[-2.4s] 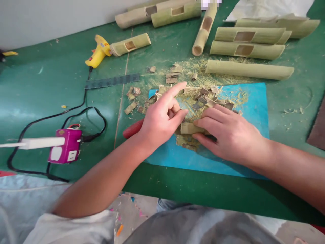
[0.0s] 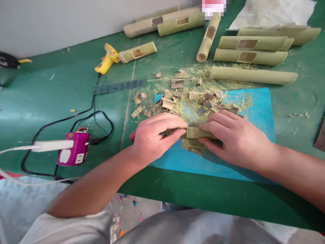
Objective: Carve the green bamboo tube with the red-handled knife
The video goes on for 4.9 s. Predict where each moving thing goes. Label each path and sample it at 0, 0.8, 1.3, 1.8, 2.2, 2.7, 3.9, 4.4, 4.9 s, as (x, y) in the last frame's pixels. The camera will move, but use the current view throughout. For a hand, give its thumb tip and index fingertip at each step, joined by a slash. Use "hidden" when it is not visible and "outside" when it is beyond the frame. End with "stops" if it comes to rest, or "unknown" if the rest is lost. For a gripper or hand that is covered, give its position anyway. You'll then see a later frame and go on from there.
small dark sandpaper piece: (182, 134) (182, 131) (181, 131) (178, 130) (179, 128) (180, 127) (183, 133) (183, 135) hidden
left hand: (183, 129)/(189, 126) (185, 135)/(190, 128) (185, 136)/(188, 128) (182, 132)/(184, 128) (180, 132)/(182, 132) (183, 129)/(185, 115) (187, 136)/(189, 131) (188, 137)/(190, 136) (188, 138)/(191, 139)

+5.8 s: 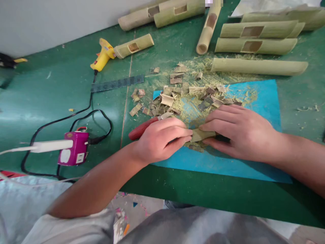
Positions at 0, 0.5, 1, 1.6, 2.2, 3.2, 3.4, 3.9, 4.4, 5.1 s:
green bamboo tube: (202, 135) (201, 135) (202, 135) (202, 134) (202, 134) (202, 128) (200, 128) (201, 131) stops

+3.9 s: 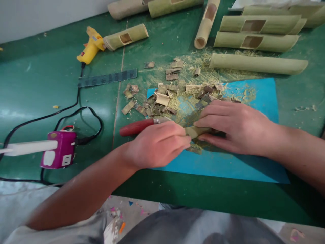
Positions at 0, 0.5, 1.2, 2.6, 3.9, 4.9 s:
left hand: (186, 139)/(189, 139) (185, 140)/(191, 138) (186, 139)/(190, 138) (185, 135)/(187, 135) (191, 139)/(192, 135) (189, 133)/(191, 132)

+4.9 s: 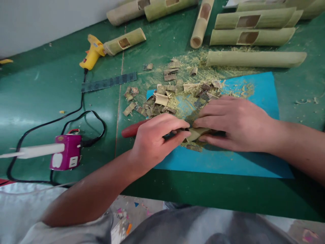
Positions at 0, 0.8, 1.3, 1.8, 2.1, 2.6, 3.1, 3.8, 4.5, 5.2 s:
green bamboo tube: (199, 132) (198, 133) (198, 133) (198, 133) (198, 133) (200, 132) (205, 133) (211, 127) (215, 128) (200, 131)
left hand: (188, 132)/(191, 131) (188, 132)/(188, 134) (187, 132)/(188, 135) (187, 131)/(188, 133) (186, 133)/(188, 135) (191, 132)/(185, 133) (193, 139)/(199, 126) (188, 132)/(190, 126) (183, 126)/(190, 123) (188, 132)/(191, 129)

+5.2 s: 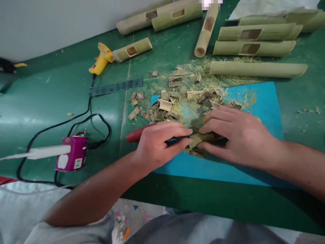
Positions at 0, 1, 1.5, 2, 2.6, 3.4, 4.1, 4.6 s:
left hand: (191, 139)/(194, 136) (192, 140)/(197, 140) stops

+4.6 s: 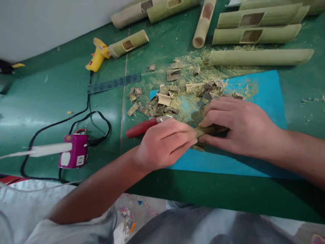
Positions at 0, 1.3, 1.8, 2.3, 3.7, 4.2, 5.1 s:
left hand: (193, 136)/(196, 135) (189, 129)/(190, 128) (190, 131)/(190, 129) (187, 131)/(189, 129) (185, 126)/(189, 127) (182, 123)/(187, 122) (186, 131)/(185, 129)
right hand: (199, 134)/(207, 132) (202, 134)/(199, 128) (203, 131)/(199, 127) (203, 132)/(200, 128) (202, 132)/(202, 129) (203, 131)/(201, 128) (204, 132)/(199, 127)

